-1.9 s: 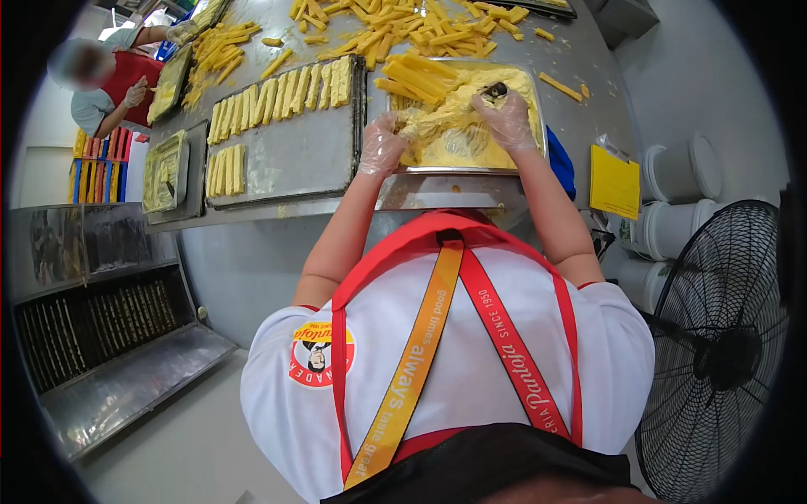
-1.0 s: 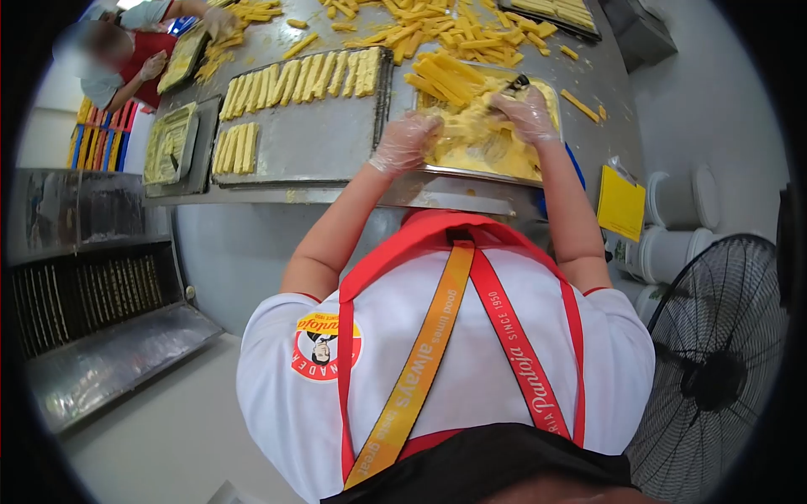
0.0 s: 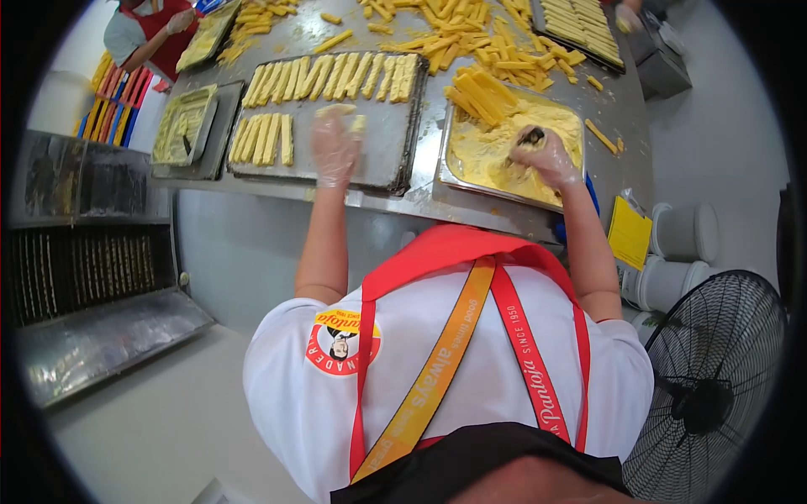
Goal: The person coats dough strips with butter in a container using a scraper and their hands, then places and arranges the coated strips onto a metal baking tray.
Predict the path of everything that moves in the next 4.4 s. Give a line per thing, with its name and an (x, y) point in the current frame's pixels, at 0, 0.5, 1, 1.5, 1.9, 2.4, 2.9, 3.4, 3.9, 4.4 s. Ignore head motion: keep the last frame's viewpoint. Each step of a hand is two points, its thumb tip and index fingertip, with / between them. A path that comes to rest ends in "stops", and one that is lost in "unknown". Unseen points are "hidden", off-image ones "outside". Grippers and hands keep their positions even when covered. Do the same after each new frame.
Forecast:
black-handled scraper: (527, 141) (550, 124) (553, 163) (568, 147) (567, 146) (566, 150) (557, 154) (529, 165) (527, 146) (555, 140)
yellow dough strip: hidden (465, 106) (489, 133) (507, 148) (504, 151) (495, 148) (331, 124) (294, 137) stops
yellow dough strip: hidden hidden hidden hidden hidden hidden hidden hidden (485, 113) (507, 143)
left hand: (359, 123)/(346, 113) (455, 95)/(452, 88) (468, 131)/(473, 116) (487, 146)/(489, 126) (486, 150)/(487, 129) (479, 155)/(476, 146) (328, 151)/(320, 147) (290, 167)/(282, 162) (462, 108)/(475, 96) (483, 140)/(484, 127)
right hand: (515, 153)/(518, 144) (535, 133)/(541, 125) (544, 175)/(545, 167) (558, 144)/(555, 142) (556, 146)/(557, 144) (555, 148)/(556, 147) (547, 149)/(551, 147) (516, 166)/(521, 159) (519, 155)/(518, 149) (546, 149)/(549, 140)

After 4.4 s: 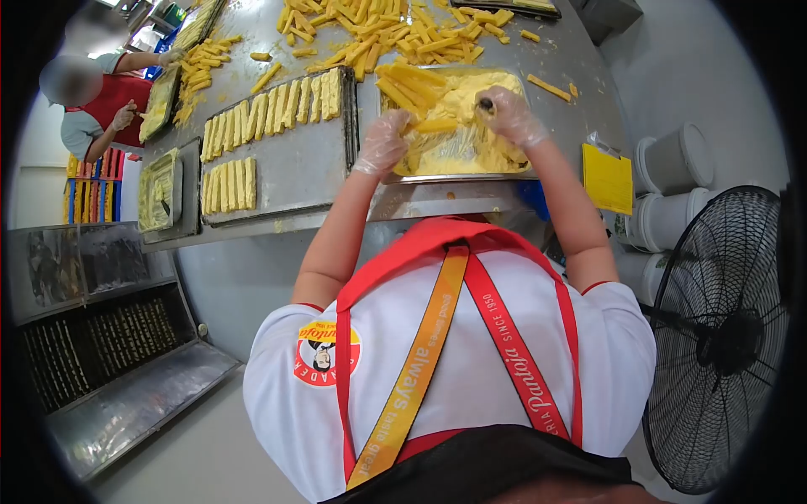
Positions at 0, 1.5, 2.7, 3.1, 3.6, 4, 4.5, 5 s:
black-handled scraper: (485, 107) (495, 107) (484, 99) (449, 133) (461, 98) (479, 95) (489, 98) (478, 98)
yellow dough strip: (431, 126) (428, 133) (260, 178) stops
yellow dough strip: hidden hidden hidden hidden hidden (423, 89) (430, 130) (429, 128)
left hand: (412, 131)/(409, 117) (413, 144)/(407, 134) (261, 202)/(255, 199) (272, 194)/(257, 193) (394, 81)/(389, 60) (407, 79)/(402, 70) (418, 138)/(416, 124) (420, 139)/(411, 127)
right hand: (478, 119)/(479, 108) (478, 110)/(483, 107) (468, 101)/(478, 96) (440, 145)/(441, 136) (448, 114)/(450, 108) (466, 104)/(469, 97) (475, 105)/(479, 98) (464, 106)/(466, 101)

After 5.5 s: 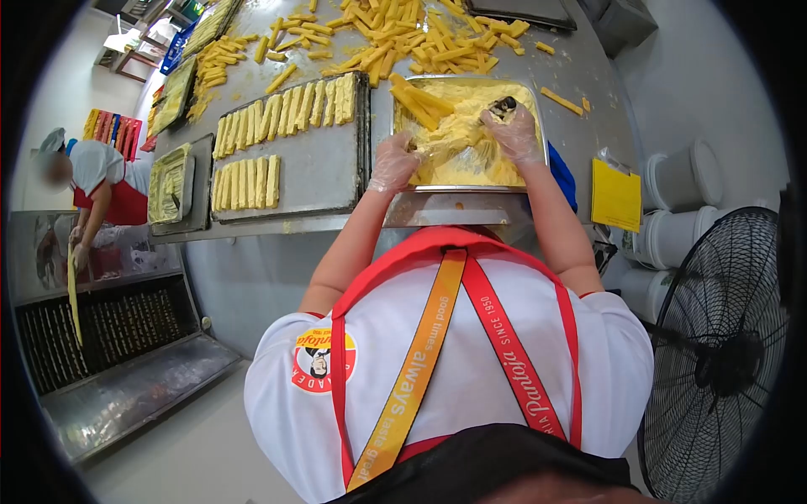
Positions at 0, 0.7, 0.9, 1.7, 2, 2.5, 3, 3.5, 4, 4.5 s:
black-handled scraper: (499, 108) (493, 101) (487, 107) (483, 120) (495, 109) (480, 122) (493, 106) (499, 110) (500, 117) (481, 125)
yellow dough strip: (441, 142) (446, 146) (441, 132) (284, 172) stops
yellow dough strip: hidden hidden hidden hidden hidden (436, 107) (445, 128) (444, 132) (361, 136) (294, 170)
left hand: (421, 154)/(416, 145) (423, 163)/(424, 152) (421, 163)/(419, 155) (283, 200)/(274, 197) (314, 156)/(298, 142) (417, 102)/(419, 96) (427, 135)/(423, 126) (423, 137)/(417, 125) (352, 162)/(345, 156) (293, 199)/(286, 199)
right hand: (485, 115)/(493, 108) (478, 110)/(486, 107) (474, 112)/(477, 108) (467, 126)/(475, 117) (476, 116)/(481, 113) (472, 124)/(474, 115) (482, 106)/(483, 105) (481, 112)/(489, 107) (484, 121)/(491, 118) (464, 128)/(473, 120)

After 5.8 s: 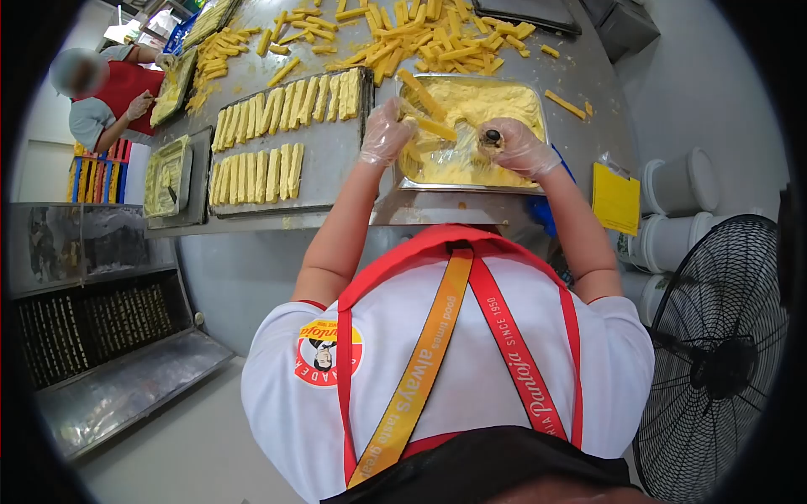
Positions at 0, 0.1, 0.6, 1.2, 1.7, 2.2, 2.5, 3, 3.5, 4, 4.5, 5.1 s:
black-handled scraper: (490, 139) (497, 123) (505, 108) (497, 116) (495, 109) (500, 107) (502, 122) (480, 113) (486, 104) (462, 133) (499, 105) (493, 105)
yellow dough strip: (432, 127) (436, 132) (443, 135) (437, 135) (445, 140) (442, 139) (431, 140) (308, 166) hidden hidden hidden hidden
yellow dough strip: (422, 94) (422, 94) (422, 94) (422, 94) (422, 94) (422, 94) (422, 94) (422, 94) (422, 94) (426, 99) (434, 125) (436, 128)
left hand: (412, 121)/(407, 106) (418, 131)/(417, 116) (424, 147)/(421, 137) (419, 146)/(413, 131) (417, 153)/(422, 143) (423, 155)/(418, 142) (413, 150)/(407, 141) (312, 190)/(303, 186) (345, 150)/(311, 140) (408, 72)/(399, 73) (419, 129)/(418, 119) (421, 133)/(417, 122)
right hand: (484, 148)/(483, 139) (492, 133)/(495, 127) (488, 113)/(494, 107) (483, 116)/(484, 115) (480, 112)/(487, 110) (483, 111)/(489, 108) (484, 124)/(494, 119) (465, 119)/(471, 110) (477, 105)/(482, 97) (458, 140)/(455, 131) (493, 113)/(492, 105) (475, 110)/(479, 103)

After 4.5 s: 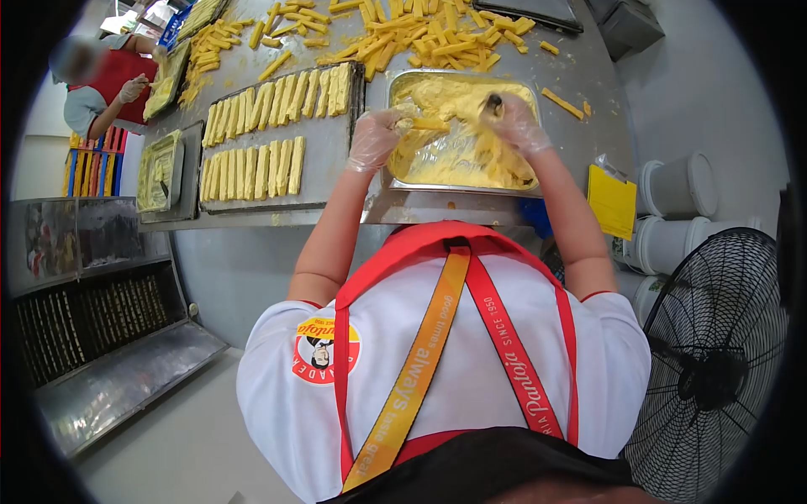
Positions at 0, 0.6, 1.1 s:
black-handled scraper: (492, 105) (485, 106) (477, 111)
left hand: (408, 128)/(407, 117) (409, 132)/(406, 120) (405, 141)/(401, 133)
right hand: (485, 113)/(485, 104) (465, 111)/(470, 103) (460, 117)/(465, 112)

